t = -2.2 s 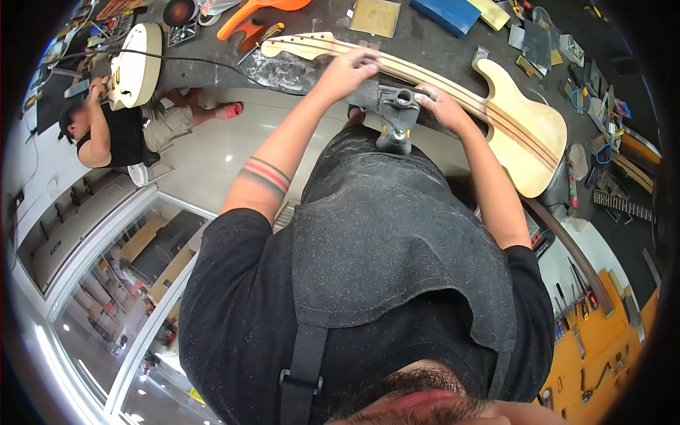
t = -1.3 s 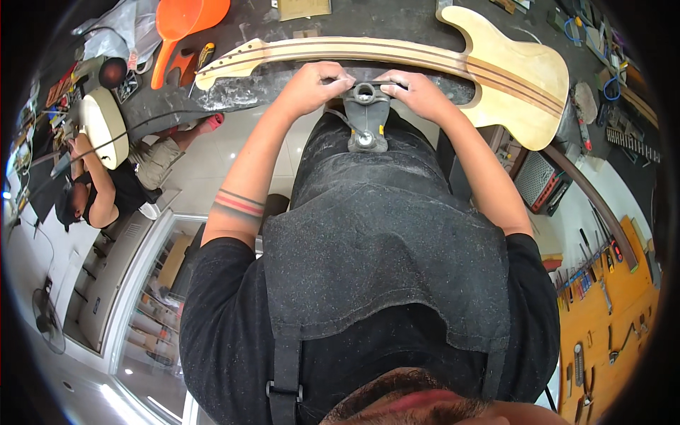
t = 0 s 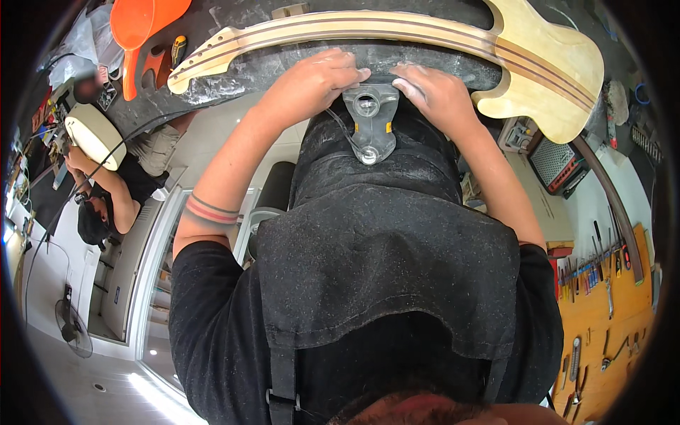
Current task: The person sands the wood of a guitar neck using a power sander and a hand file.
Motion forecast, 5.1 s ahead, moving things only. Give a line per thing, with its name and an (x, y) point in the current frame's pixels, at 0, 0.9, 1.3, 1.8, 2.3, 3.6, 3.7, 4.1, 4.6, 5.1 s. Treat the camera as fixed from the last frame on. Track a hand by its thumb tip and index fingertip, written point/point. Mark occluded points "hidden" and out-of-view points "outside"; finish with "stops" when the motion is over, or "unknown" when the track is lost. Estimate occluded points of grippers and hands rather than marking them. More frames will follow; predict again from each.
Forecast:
gray and yellow power sander: (371, 121) (371, 123) (371, 123) (372, 120) (372, 116) (372, 114) (371, 114) (371, 115) (374, 112) (366, 88)
left hand: (349, 86)/(365, 74) (346, 87)/(351, 73) (359, 91)/(381, 72) (355, 88)/(381, 72) (368, 79)/(380, 69) (357, 72)/(364, 68) (348, 72)/(353, 68) (349, 79)/(357, 70) (326, 74)/(334, 73) (325, 124)/(312, 96)
right hand: (397, 84)/(397, 69) (396, 87)/(398, 71) (396, 90)/(398, 72) (398, 85)/(407, 64) (398, 84)/(409, 78) (395, 75)/(391, 61) (394, 77)/(389, 66) (388, 82)/(378, 69) (397, 79)/(394, 68) (388, 57)/(383, 45)

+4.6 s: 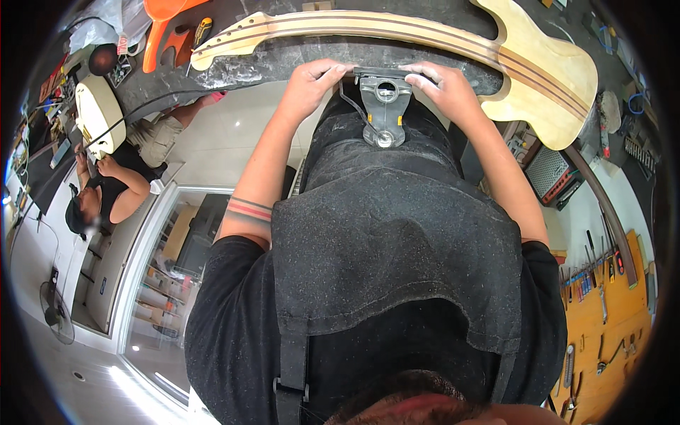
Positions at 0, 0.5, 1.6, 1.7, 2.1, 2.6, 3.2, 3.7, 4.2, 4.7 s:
gray and yellow power sander: (385, 108) (379, 86) (311, 212) (303, 221) (289, 234) (278, 244) (287, 145) (289, 132) (272, 131) (253, 144)
unfinished wooden guitar: (495, 55) (495, 55) (495, 55) (495, 55) (495, 55) (495, 55) (495, 55) (497, 54) (488, 86) (515, 86)
left hand: (343, 70)/(350, 70) (340, 114)/(329, 89) (314, 237)/(254, 218) (303, 238)/(262, 234) (251, 224)/(263, 203) (243, 214)/(268, 186) (247, 160)/(261, 143) (271, 141)/(259, 142) (252, 147)/(245, 146) (222, 173)/(230, 148)
right hand: (409, 79)/(406, 69) (402, 58)/(398, 48) (320, 171)/(302, 184) (323, 183)/(298, 188) (317, 271)/(292, 219) (292, 288)/(268, 280) (475, 141)/(480, 119) (485, 96)/(481, 89) (526, 124)/(515, 91) (532, 109)/(532, 74)

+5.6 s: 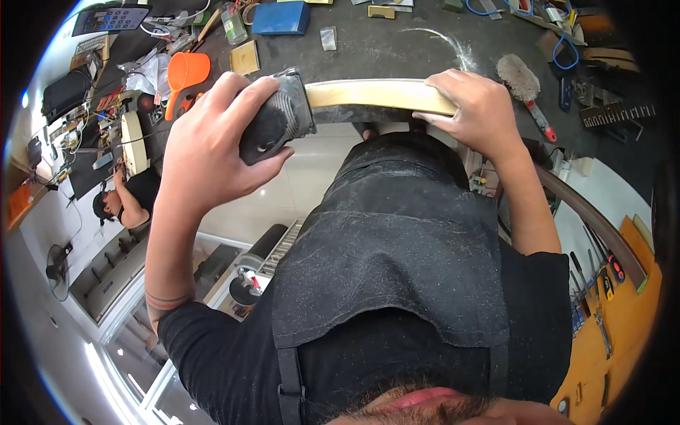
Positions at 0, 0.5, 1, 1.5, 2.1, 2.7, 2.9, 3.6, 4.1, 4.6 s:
gray and yellow power sander: (278, 115) (302, 108) (312, 103) (307, 112) (288, 107) (266, 103) (273, 104) (312, 106) (332, 98) (324, 95)
unfinished wooden guitar: (372, 92) (383, 93) (390, 94) (390, 93) (384, 92) (376, 89) (376, 89) (389, 91) (398, 91) (394, 90)
left hand: (277, 146)/(278, 81) (291, 141)/(312, 72) (296, 134)/(328, 65) (287, 140)/(313, 79) (276, 126)/(281, 76) (251, 124)/(251, 78) (259, 126)/(259, 79) (303, 124)/(319, 75) (318, 115)/(334, 69) (322, 109)/(340, 61)

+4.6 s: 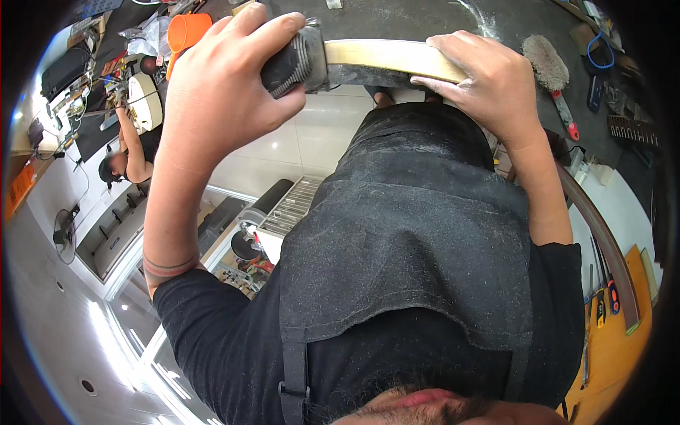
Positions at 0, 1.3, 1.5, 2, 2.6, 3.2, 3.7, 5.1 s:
gray and yellow power sander: (296, 61) (306, 54) (308, 53) (311, 51) (307, 56) (306, 74) (314, 77) (321, 79)
unfinished wooden guitar: (382, 55) (390, 52) (390, 53) (394, 54) (388, 53) (387, 51) (394, 53) (404, 56)
left hand: (295, 76)/(314, 22) (299, 72)/(307, 17) (301, 72)/(310, 17) (303, 70)/(312, 14) (304, 68)/(326, 16) (289, 93)/(308, 43) (297, 100)/(317, 49) (302, 101)/(313, 49)

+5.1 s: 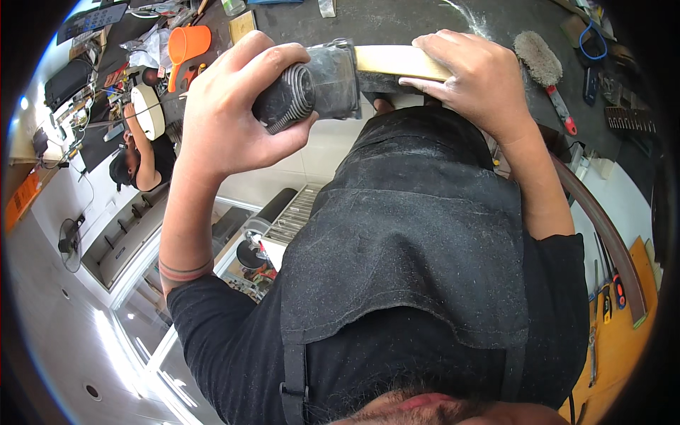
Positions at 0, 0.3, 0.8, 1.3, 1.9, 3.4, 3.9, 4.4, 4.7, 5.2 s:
gray and yellow power sander: (311, 87) (314, 78) (309, 54) (310, 47) (322, 40) (345, 38) (352, 38) (332, 48) (329, 54) (348, 55)
unfinished wooden guitar: (393, 61) (399, 61) (399, 64) (401, 62) (415, 60) (440, 63) (441, 65) (429, 61) (426, 61) (437, 59)
left hand: (295, 109)/(302, 59) (302, 103)/(307, 51) (295, 75)/(297, 19) (292, 68)/(296, 9) (311, 60)/outside (323, 60)/outside (329, 56)/outside (306, 71)/(314, 9) (307, 79)/(315, 15) (332, 79)/(356, 6)
right hand: (412, 76)/(423, 48) (412, 75)/(422, 45) (416, 83)/(423, 51) (415, 79)/(427, 51) (420, 74)/(429, 44) (440, 76)/(448, 46) (439, 77)/(443, 48) (436, 75)/(449, 45) stops

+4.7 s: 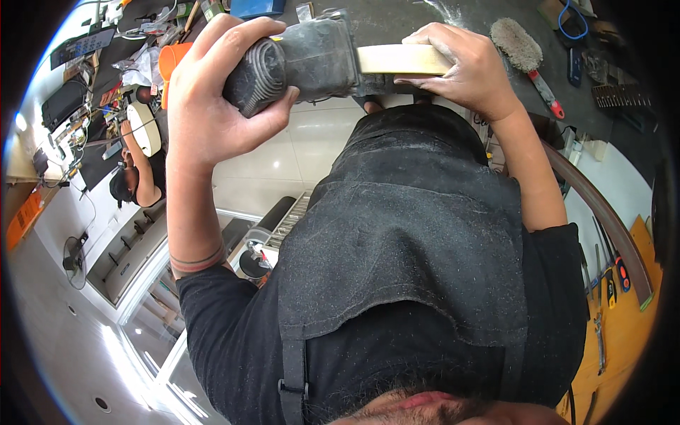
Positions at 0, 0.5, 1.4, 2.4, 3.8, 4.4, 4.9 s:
gray and yellow power sander: (295, 64) (309, 63) (311, 63) (310, 66) (291, 60) (286, 57) (291, 55)
left hand: (279, 89)/(279, 29) (299, 87)/(311, 16) (313, 90)/(320, 13) (294, 91)/(304, 24) (283, 75)/(274, 22) (276, 74)/(281, 16) (281, 71)/(289, 12)

